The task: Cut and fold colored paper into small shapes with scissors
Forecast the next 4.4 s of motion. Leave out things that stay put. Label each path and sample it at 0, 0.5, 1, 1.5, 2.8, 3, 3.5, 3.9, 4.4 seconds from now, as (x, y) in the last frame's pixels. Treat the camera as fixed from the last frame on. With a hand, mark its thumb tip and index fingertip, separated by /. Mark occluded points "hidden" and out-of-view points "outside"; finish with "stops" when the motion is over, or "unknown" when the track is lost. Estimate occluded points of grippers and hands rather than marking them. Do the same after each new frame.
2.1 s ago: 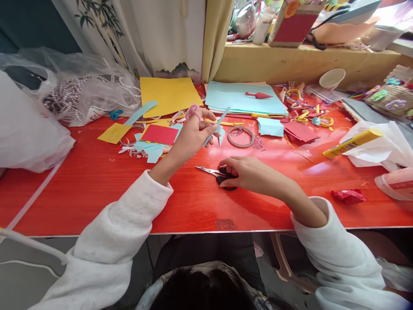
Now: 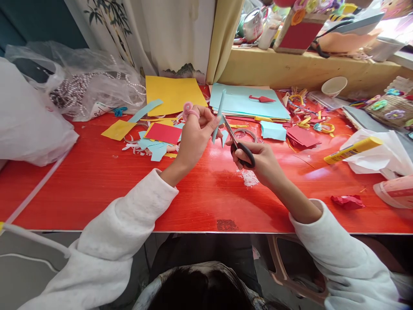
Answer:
black-handled scissors: (236, 145) (237, 145) (249, 138) (218, 164) (222, 167) stops
small light blue paper piece: (219, 115) (219, 116) (215, 115) (216, 119) (233, 142) (231, 140) (233, 145) (233, 143) (238, 143)
left hand: (221, 114)/(215, 111) (221, 114)/(211, 117) (217, 113)/(209, 112) (217, 112)/(218, 113) (233, 135)/(225, 146) (233, 135)/(227, 142) (223, 150)/(228, 151) (222, 149)/(228, 149) (228, 149)/(227, 148)
right hand: (232, 149)/(226, 148) (233, 149)/(228, 148) (246, 137)/(239, 144) (220, 170)/(220, 155) (237, 144)/(239, 139) (237, 141)/(235, 145) (236, 147)/(237, 145) (236, 145)/(237, 146) (236, 150)/(236, 147)

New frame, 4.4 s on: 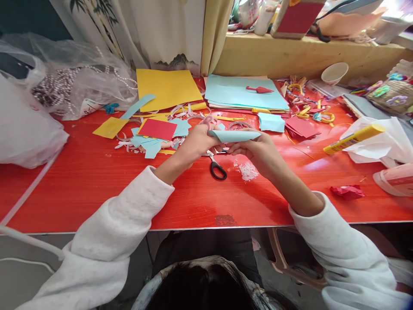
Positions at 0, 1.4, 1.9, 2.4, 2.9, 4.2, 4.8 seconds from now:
small light blue paper piece: (234, 136) (234, 134) (239, 130) stops
left hand: (223, 143)/(223, 142) (224, 132)/(222, 134) (234, 142)/(231, 139) (232, 143)/(227, 141) (232, 143)/(226, 140) (229, 146)/(225, 146) (232, 139)/(229, 139)
right hand: (232, 144)/(232, 140) (226, 146)/(230, 152) (235, 139)/(242, 149) (233, 139)/(245, 154) (231, 138)/(241, 154) stops

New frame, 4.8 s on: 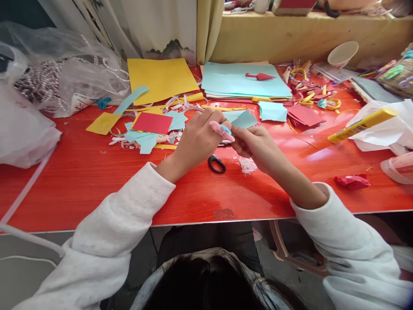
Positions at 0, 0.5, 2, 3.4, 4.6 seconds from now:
small light blue paper piece: (239, 121) (237, 124) (229, 131) (230, 140) (229, 144)
left hand: (230, 130)/(226, 130) (229, 128)/(226, 130) (217, 124)/(222, 118) (232, 126)/(224, 137) (237, 131)/(220, 143)
right hand: (228, 125)/(243, 146) (234, 125)/(241, 135) (224, 143)/(226, 104) (231, 124)/(239, 141) (228, 131)/(235, 140)

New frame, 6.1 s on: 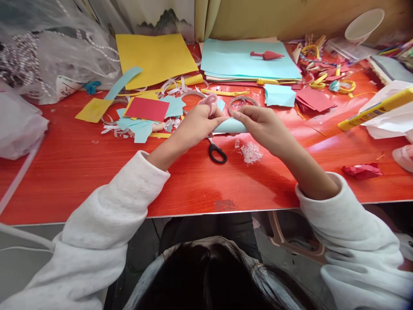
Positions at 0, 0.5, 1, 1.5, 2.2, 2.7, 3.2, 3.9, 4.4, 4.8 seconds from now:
small light blue paper piece: (230, 126) (229, 124) (230, 124) (230, 124) (229, 124) (227, 124) (229, 121) (234, 118) stops
left hand: (231, 119)/(223, 128) (230, 121)/(223, 130) (226, 121)/(222, 131) (238, 117)/(225, 124) (231, 120)/(224, 130) (229, 121)/(220, 131) (231, 120)/(219, 132) (228, 119)/(220, 129) (227, 121)/(222, 129) (227, 115)/(225, 118)
right hand: (229, 114)/(236, 129) (230, 116)/(232, 127) (232, 117)/(233, 124) (228, 119)/(231, 127) (229, 121)/(233, 126) (231, 121)/(233, 125) (235, 115)/(239, 123) (237, 106)/(245, 122) (235, 112)/(240, 116) (233, 115)/(239, 118)

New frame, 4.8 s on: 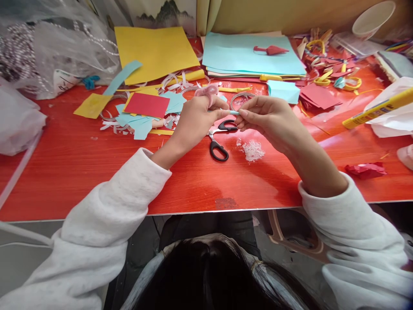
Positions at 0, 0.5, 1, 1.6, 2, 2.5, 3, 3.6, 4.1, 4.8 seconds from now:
small light blue paper piece: (234, 113) (232, 109) (232, 107) (239, 115) (238, 117) (232, 114) (234, 114) (228, 120) (231, 121) (232, 119)
left hand: (229, 112)/(227, 114) (233, 105)/(223, 116) (234, 103)/(226, 112) (237, 109)/(230, 116) (234, 115)/(233, 119) (229, 110)/(225, 119) (231, 109)/(227, 119) (227, 116)/(227, 121) (231, 120)/(229, 120) (231, 122)/(231, 119)
right hand: (236, 111)/(241, 115) (236, 112)/(238, 113) (240, 105)/(235, 118) (239, 110)/(241, 121) (238, 118)/(242, 125) (235, 109)/(236, 120) (236, 112)/(237, 126) (232, 118)/(234, 125) (233, 114)/(242, 127) (226, 118)/(237, 124)

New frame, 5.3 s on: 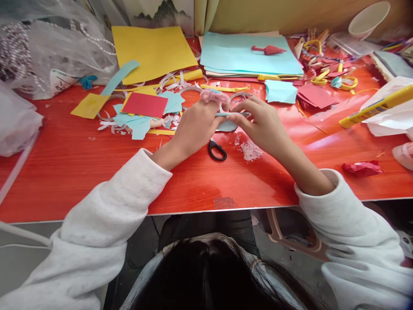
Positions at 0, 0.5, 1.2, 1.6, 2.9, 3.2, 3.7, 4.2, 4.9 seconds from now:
small light blue paper piece: (226, 121) (226, 124) (230, 127) (229, 130) (228, 132) stops
left hand: (225, 118)/(228, 115) (226, 119)/(224, 118) (231, 111)/(224, 118) (234, 115)/(229, 119) (235, 119)/(224, 128) (230, 124)/(225, 130) (224, 126)/(224, 132) unknown
right hand: (227, 114)/(235, 122) (227, 117)/(233, 120) (230, 114)/(233, 122) (228, 113)/(237, 127) (226, 115)/(235, 124) (224, 119)/(232, 127) (224, 122)/(232, 127) (225, 122)/(233, 126) (227, 125)/(230, 127)

